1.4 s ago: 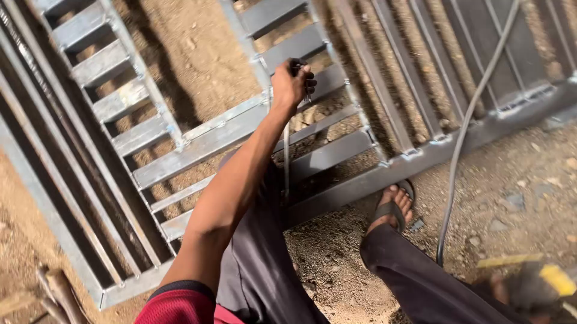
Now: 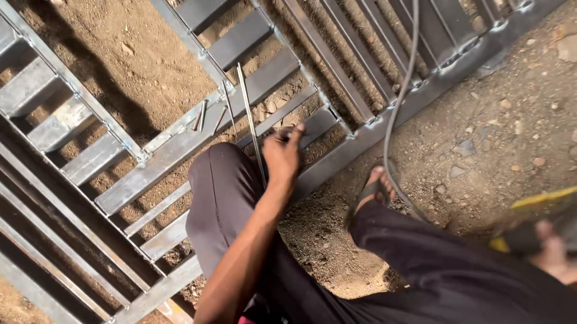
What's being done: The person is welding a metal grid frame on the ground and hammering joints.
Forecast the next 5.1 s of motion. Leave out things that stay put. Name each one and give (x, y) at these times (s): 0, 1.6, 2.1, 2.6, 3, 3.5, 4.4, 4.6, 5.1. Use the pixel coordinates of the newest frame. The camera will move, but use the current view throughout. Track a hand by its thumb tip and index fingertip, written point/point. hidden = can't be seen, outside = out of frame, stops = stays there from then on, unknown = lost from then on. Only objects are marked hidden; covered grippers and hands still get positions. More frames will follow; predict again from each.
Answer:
black and yellow electrode holder with welding rod: (523, 238) hidden hidden hidden (488, 186) (482, 183) (482, 175) (481, 185) (484, 188)
rusty steel nail: (290, 131) (328, 112) stops
left hand: (299, 125)/(300, 128) (334, 119)/(332, 124) (336, 118)/(335, 123) stops

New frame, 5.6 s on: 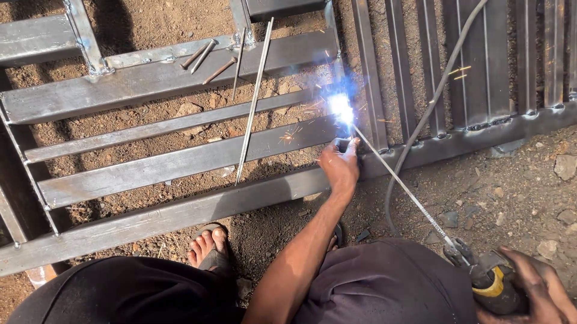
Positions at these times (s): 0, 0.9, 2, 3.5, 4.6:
right hand: (473, 298)/(505, 248) (474, 298)/(513, 247) (474, 296)/(510, 246) (472, 291)/(505, 245) (496, 285)/(511, 246)

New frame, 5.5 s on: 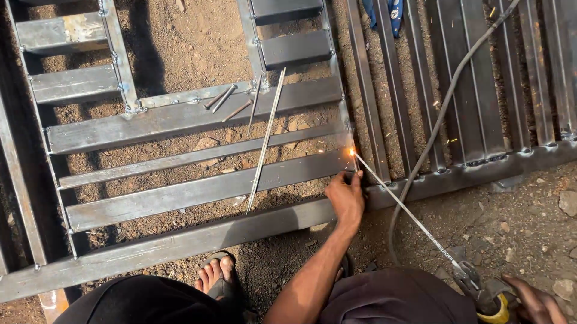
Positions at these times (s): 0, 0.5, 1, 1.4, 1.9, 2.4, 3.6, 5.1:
black and yellow electrode holder with welding rod: (487, 302) (487, 300) (487, 299) (487, 299) (485, 298) (490, 301) (485, 291) (482, 290)
right hand: (518, 293)/(505, 275) (528, 290)/(506, 277) (522, 292)/(509, 274) (513, 305)/(511, 274) (499, 316)/(508, 275) (520, 302)/(514, 275) (495, 306)/(504, 272) (477, 317)/(500, 265)

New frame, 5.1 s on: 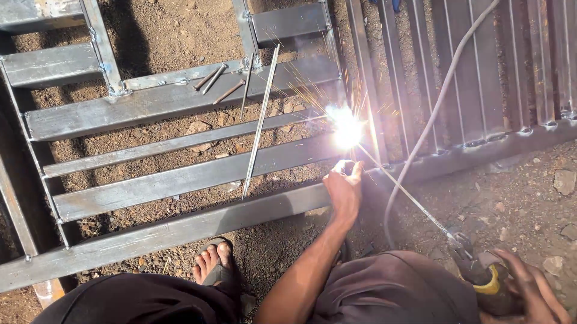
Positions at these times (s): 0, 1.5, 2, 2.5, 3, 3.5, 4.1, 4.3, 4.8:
black and yellow electrode holder with welding rod: (481, 274) (492, 276) (473, 271) (470, 268) stops
left hand: (359, 163)/(353, 163) (456, 299)/(484, 284) (446, 288)/(463, 285) (449, 290)/(466, 286) (451, 292)/(469, 284) (448, 291)/(464, 285) (447, 290)/(462, 284) (448, 292)/(468, 282) (453, 293)/(472, 284)
right hand: (475, 301)/(500, 250) (483, 304)/(520, 256) (478, 295)/(500, 252) (476, 293)/(496, 249) (470, 292)/(496, 248) (463, 290)/(493, 246) (465, 293)/(494, 245) stops

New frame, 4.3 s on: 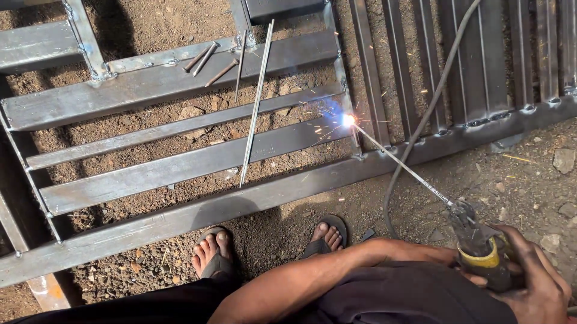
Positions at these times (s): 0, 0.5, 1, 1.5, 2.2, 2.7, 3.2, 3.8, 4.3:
black and yellow electrode holder with welding rod: (477, 246) (479, 247) (479, 246) (479, 244) (491, 245) (488, 243) (489, 243) (494, 252) (491, 253)
left hand: (453, 274)/(473, 264) (459, 276)/(477, 266) (467, 279)/(485, 268) (465, 275)/(472, 266) (482, 282)/(492, 265) (477, 277)/(487, 263) (485, 280)/(496, 265) (460, 275)/(478, 268) (456, 277)/(473, 267)
right hand: (474, 275)/(503, 225) (474, 279)/(504, 226) (474, 276)/(504, 223) (484, 281)/(505, 223) (484, 277)/(510, 224) (482, 273)/(507, 223) (478, 275)/(507, 223) (482, 282)/(507, 233) (480, 284)/(505, 235)

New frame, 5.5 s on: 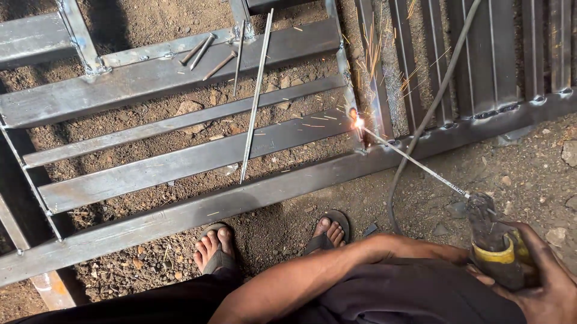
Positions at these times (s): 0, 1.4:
left hand: (459, 272)/(483, 260) (482, 279)/(496, 266)

